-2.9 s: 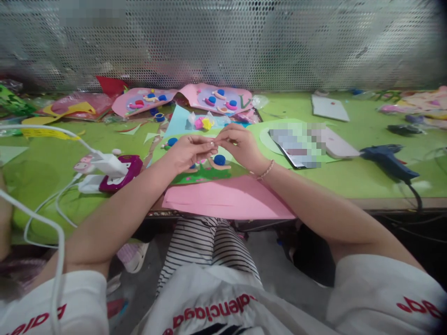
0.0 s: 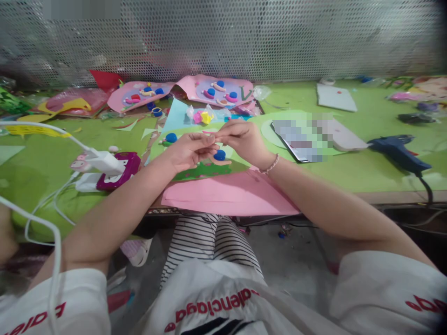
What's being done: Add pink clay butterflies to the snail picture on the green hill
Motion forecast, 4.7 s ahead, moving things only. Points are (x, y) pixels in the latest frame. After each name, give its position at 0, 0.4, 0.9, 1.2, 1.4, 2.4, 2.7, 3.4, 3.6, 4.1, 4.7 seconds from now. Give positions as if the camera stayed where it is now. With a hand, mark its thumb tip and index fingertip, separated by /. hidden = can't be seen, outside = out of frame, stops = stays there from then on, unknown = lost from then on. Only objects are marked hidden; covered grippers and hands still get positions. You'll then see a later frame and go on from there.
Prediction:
left hand: (218, 135)/(214, 141) (210, 135)/(214, 135) (216, 135)/(215, 136) (216, 137)/(215, 137) (215, 136)/(214, 137) (218, 134)/(218, 140) (214, 127)/(216, 139) (217, 135)/(218, 144) (216, 131)/(216, 143) (209, 120)/(219, 140) (215, 124)/(221, 139)
right hand: (212, 140)/(213, 142) (216, 135)/(214, 131) (212, 139)/(208, 136) (212, 139)/(211, 136) (216, 132)/(217, 133) (214, 137)/(214, 141) (219, 128)/(218, 129) (213, 139)/(213, 144) (214, 136)/(213, 138) (212, 141)/(207, 136) (224, 133)/(210, 130)

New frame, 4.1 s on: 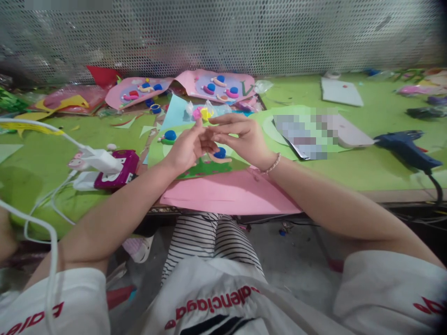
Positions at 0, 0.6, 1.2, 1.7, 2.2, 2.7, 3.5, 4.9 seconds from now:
left hand: (208, 116)/(219, 136) (214, 120)/(221, 136) (217, 125)/(214, 137) (216, 129)/(215, 136) (214, 123)/(213, 131) (216, 129)/(216, 137) stops
right hand: (211, 137)/(207, 133) (223, 129)/(210, 126) (212, 139)/(198, 131) (214, 134)/(210, 135) (220, 124)/(219, 126) (212, 139)/(205, 131) (215, 135)/(204, 130) (214, 133)/(211, 132)

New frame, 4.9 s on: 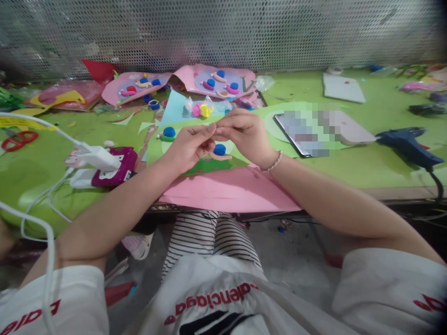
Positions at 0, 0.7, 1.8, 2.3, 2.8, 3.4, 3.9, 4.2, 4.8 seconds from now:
left hand: (217, 123)/(221, 134) (214, 120)/(217, 130) (192, 104)/(223, 119) (188, 103)/(221, 120) (186, 107)/(220, 122) (143, 101)/(198, 94) (136, 96)/(193, 90) (137, 96)/(193, 89) (146, 106)/(195, 99)
right hand: (214, 129)/(211, 128) (214, 133)/(208, 122) (216, 125)/(225, 125) (214, 129)/(214, 127) (206, 142)/(201, 143) (201, 161)/(180, 151) (202, 180)/(176, 141) (197, 183)/(175, 153) (193, 153)/(182, 125)

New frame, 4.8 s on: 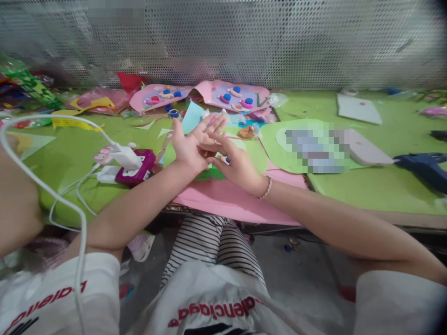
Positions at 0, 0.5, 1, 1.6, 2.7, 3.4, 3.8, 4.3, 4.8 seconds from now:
left hand: (174, 116)/(216, 112) (175, 116)/(217, 114) (175, 115)/(219, 115) (174, 117)/(220, 114) (193, 111)/(215, 118) (184, 108)/(210, 115) (184, 108)/(210, 116) (185, 106)/(209, 117) (181, 104)/(208, 116)
right hand: (210, 160)/(204, 134) (209, 162)/(207, 138) (210, 161)/(208, 141) (209, 160)/(218, 167) unknown

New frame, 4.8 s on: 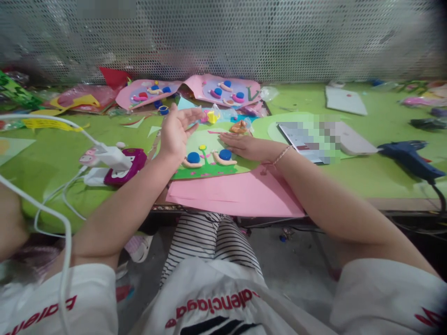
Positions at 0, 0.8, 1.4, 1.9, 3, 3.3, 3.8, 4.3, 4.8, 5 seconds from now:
pink clay in clear wrapper: (204, 119) (204, 119) (204, 119) (204, 119) (204, 119) (204, 119) (202, 117) (201, 112) (208, 130) (207, 131)
left hand: (169, 100)/(198, 111) (170, 101)/(200, 112) (168, 99)/(201, 114) (171, 102)/(202, 114) (152, 103)/(163, 97) (155, 101)/(169, 99) (156, 100)/(173, 100) (202, 118)/(195, 109) (217, 129)/(213, 130) (219, 127)/(214, 132)
right hand: (230, 150)/(218, 138) (229, 149)/(218, 142) (230, 150)/(217, 143) (228, 148)/(218, 139) (231, 132)/(224, 129) (210, 123)/(202, 117) (204, 115)/(208, 112) (208, 110)/(211, 103) (220, 136)/(218, 133) (219, 134)/(216, 135)

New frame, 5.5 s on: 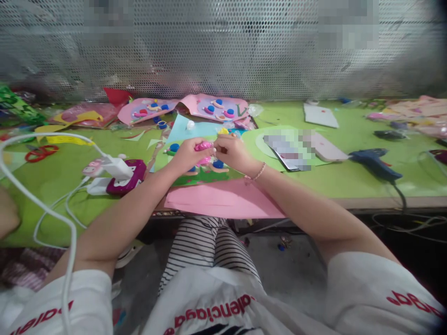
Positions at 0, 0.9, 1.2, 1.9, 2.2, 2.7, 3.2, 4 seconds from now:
pink clay in clear wrapper: (205, 151) (201, 146) (200, 147) (204, 150) (195, 141) (204, 149) stops
left hand: (215, 150)/(211, 150) (214, 140)/(202, 147) (212, 137)/(203, 146) (217, 145)/(210, 149) (201, 132)/(198, 138) (208, 136)/(205, 143) (209, 145)/(207, 146) (212, 141)/(206, 145)
right hand: (215, 151)/(216, 154) (212, 143)/(213, 145) (214, 138)/(219, 146) (213, 147)/(222, 155) (221, 127)/(225, 140) (213, 141)/(214, 143) (212, 146)/(211, 146) (222, 136)/(224, 139)

